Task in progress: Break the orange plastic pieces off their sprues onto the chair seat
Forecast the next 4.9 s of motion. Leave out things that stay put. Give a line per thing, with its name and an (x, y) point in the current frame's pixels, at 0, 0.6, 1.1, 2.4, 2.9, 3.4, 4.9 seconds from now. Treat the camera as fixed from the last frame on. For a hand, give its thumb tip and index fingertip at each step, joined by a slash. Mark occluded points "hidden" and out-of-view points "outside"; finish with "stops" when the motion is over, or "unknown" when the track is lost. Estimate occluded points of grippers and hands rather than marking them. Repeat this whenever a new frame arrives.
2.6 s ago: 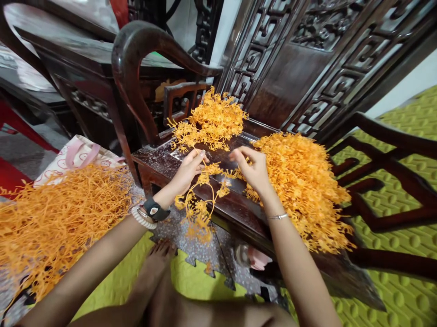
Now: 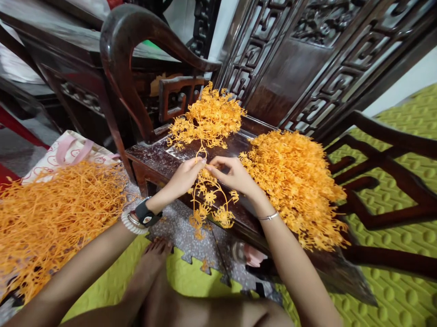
orange branched plastic sprue: (208, 191) (208, 189) (208, 185) (209, 183) (207, 185) (220, 174) (95, 188)
left hand: (204, 159)/(204, 169) (203, 155)/(198, 165) (199, 152)/(197, 162) (199, 155)/(196, 166) (200, 156)/(197, 166) (201, 158)/(199, 168) unknown
right hand: (206, 169)/(208, 172) (209, 165)/(212, 169) (222, 147)/(222, 156) (222, 152)/(226, 162) (213, 166)/(216, 167) (255, 146)/(248, 145) (210, 138)/(221, 137)

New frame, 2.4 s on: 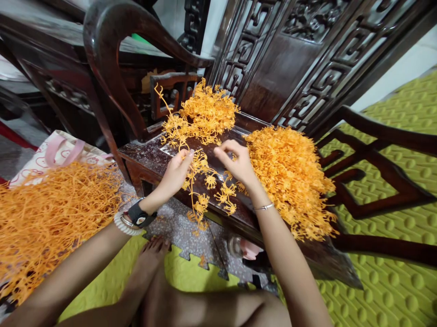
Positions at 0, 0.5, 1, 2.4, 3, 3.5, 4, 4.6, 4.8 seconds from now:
orange branched plastic sprue: (203, 180) (202, 181) (214, 170) (82, 186) (149, 168) (182, 177) (182, 178) (177, 180) (178, 180)
right hand: (215, 148)/(219, 158) (208, 163)/(210, 164) (248, 142)/(241, 141) (200, 132)/(211, 132) (198, 155)/(195, 169) (204, 159)/(205, 147) (210, 153)/(207, 156) (212, 155)/(205, 152) (218, 149)/(213, 147)

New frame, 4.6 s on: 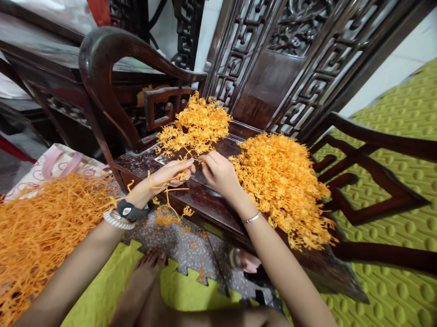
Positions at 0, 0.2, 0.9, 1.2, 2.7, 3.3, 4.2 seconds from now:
orange branched plastic sprue: (169, 189) (170, 190) (172, 195) (171, 198) (164, 194) (173, 203) (165, 203)
left hand: (195, 161)/(194, 173) (197, 160)/(190, 174) (197, 160)/(186, 170) (197, 160)/(186, 172) (186, 150)/(183, 173) (195, 167)/(194, 172) (191, 162)/(181, 173)
right hand: (204, 164)/(198, 161) (210, 158)/(205, 155) (210, 154)/(209, 153) (209, 154)/(209, 152) (231, 154)/(231, 152) (199, 169)/(200, 162) (270, 146)/(268, 153)

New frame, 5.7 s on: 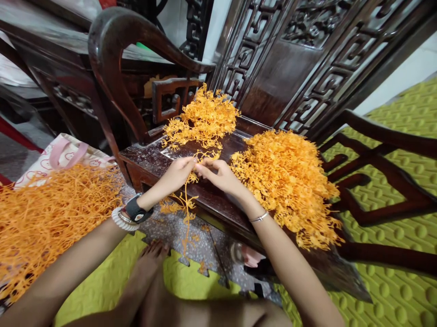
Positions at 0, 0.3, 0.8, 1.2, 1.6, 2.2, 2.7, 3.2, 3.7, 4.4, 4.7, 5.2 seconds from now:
orange branched plastic sprue: (186, 198) (187, 198) (186, 198) (177, 199) (172, 196) (191, 195) (183, 197) (177, 194) (175, 196) (184, 196) (187, 198) (192, 197)
left hand: (198, 159)/(197, 171) (202, 164)/(194, 175) (206, 170)/(198, 181) (197, 163)/(193, 172) (188, 160)/(187, 169) (201, 162)/(194, 170) (201, 168)/(195, 179) (202, 168)/(190, 179) (196, 164)/(186, 179) (200, 166)/(194, 170) (202, 169)/(196, 170) (197, 160)/(203, 159)
right hand: (195, 167)/(199, 175) (205, 155)/(210, 169) (227, 139)/(226, 162) (288, 135)/(277, 148) (249, 162)/(245, 163) (194, 170)/(196, 175) (199, 162)/(202, 176) (211, 157)/(214, 162) (292, 133)/(271, 138) (236, 161)/(233, 159) (206, 157)/(207, 165) (193, 172)/(196, 168)

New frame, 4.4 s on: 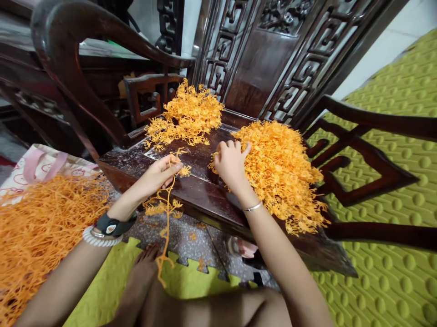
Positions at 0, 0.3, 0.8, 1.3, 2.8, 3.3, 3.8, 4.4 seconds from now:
orange branched plastic sprue: (169, 196) (172, 198) (178, 196) (174, 195) (160, 191) (150, 187) (158, 199) (180, 195)
left hand: (183, 164)/(178, 168) (185, 166)/(180, 168) (178, 157)/(186, 155) (172, 157)/(177, 142) (183, 152)/(176, 164) (170, 147)/(165, 161) (164, 148)/(173, 157) (175, 171)/(182, 168)
right hand: (221, 154)/(219, 153) (188, 154)/(192, 162) (176, 170)/(181, 166) (175, 170)/(177, 173) (193, 156)/(192, 160) (235, 139)/(236, 144) (216, 152)/(221, 133) (175, 167)/(173, 169)

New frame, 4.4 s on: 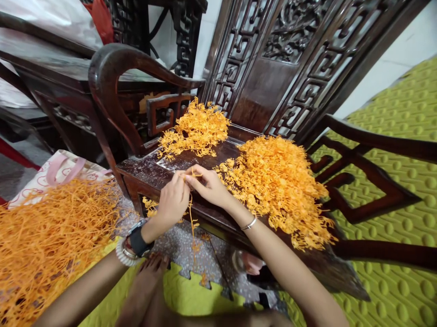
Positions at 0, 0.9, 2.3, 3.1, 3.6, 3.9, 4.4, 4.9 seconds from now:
orange branched plastic sprue: (189, 203) (202, 209) (203, 196) (201, 196) (195, 205) (194, 196) (201, 196) (203, 197)
left hand: (186, 181)/(191, 178) (193, 220)/(192, 202) (179, 207)/(178, 204) (166, 212)/(163, 214) (150, 221)/(158, 201) (177, 191)/(176, 175) (211, 172)/(208, 178) (203, 173)/(201, 188)
right hand: (187, 177)/(185, 178) (223, 167)/(209, 173) (211, 159)/(210, 166) (232, 147)/(222, 158) (212, 161)/(208, 168) (208, 155)/(195, 158) (220, 152)/(220, 164) (268, 146)/(260, 147)

